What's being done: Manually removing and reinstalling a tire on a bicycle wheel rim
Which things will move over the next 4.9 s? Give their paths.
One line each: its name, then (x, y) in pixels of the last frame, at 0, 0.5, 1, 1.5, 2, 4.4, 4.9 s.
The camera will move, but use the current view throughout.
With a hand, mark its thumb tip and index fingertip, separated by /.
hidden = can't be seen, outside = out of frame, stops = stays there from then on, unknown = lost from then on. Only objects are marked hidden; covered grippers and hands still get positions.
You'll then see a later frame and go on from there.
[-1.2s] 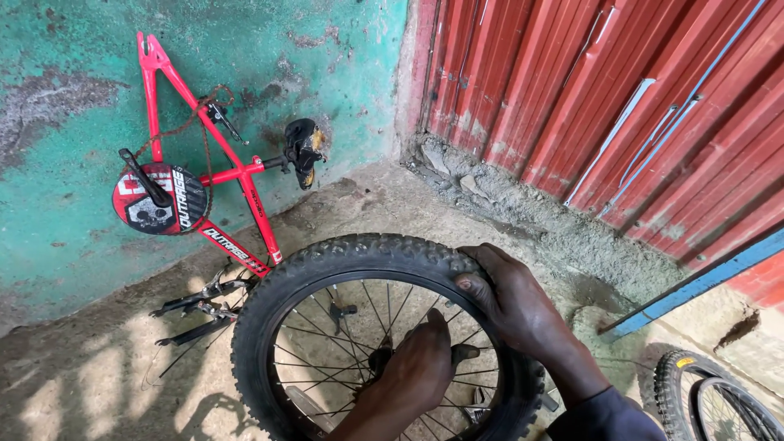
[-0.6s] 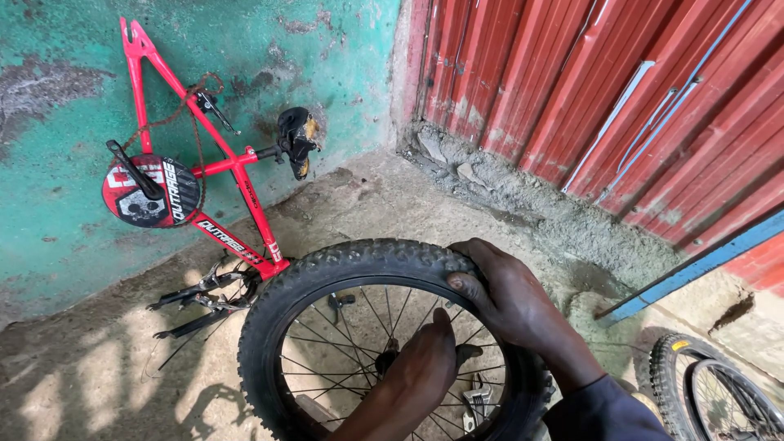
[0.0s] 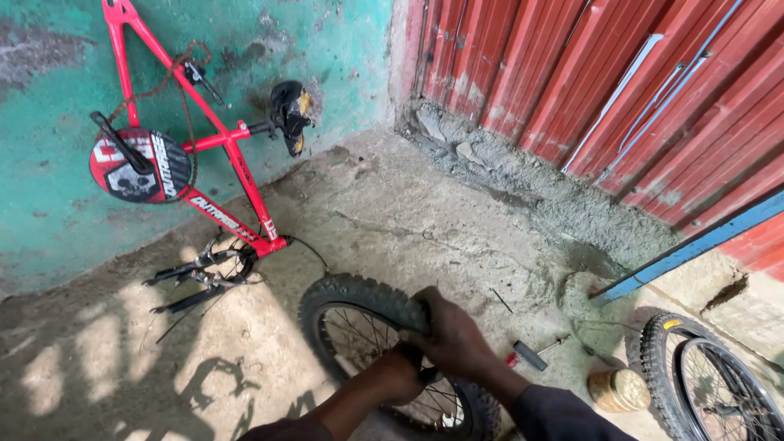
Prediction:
bicycle wheel with black knobby tire: (398, 364) (427, 351) (439, 355) (444, 355) (443, 355) (611, 276) (611, 276)
bicycle wheel with loose yellow-labeled tire: (713, 388) (713, 388) (713, 388) (713, 388) (713, 388) (735, 398) (779, 407)
left hand: (437, 376)/(421, 358) (418, 341)/(418, 325) (463, 327)/(467, 320) (467, 322)/(465, 325) (471, 327)/(470, 332) unknown
right hand: (412, 334)/(418, 306) (452, 314)/(452, 302) (474, 318)/(477, 309) (473, 318)/(480, 304) (472, 316)/(480, 306) (698, 396)/(703, 389) (741, 386)/outside

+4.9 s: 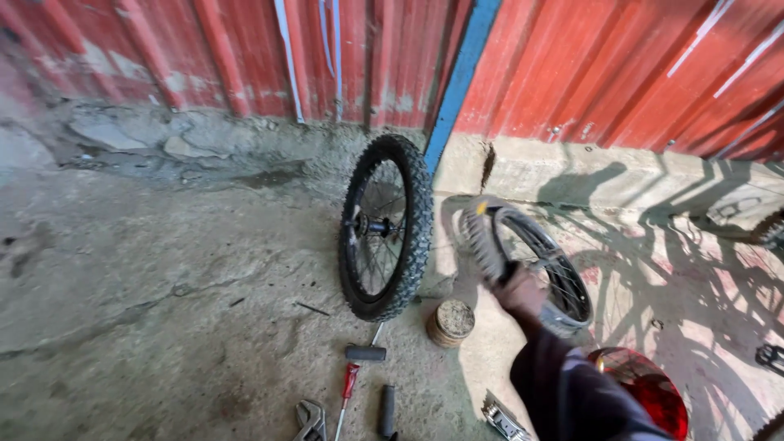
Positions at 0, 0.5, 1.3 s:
bicycle wheel with loose yellow-labeled tire: (529, 265) (462, 317) outside
right hand: (498, 273)/(520, 245) (543, 169)/(520, 209) outside

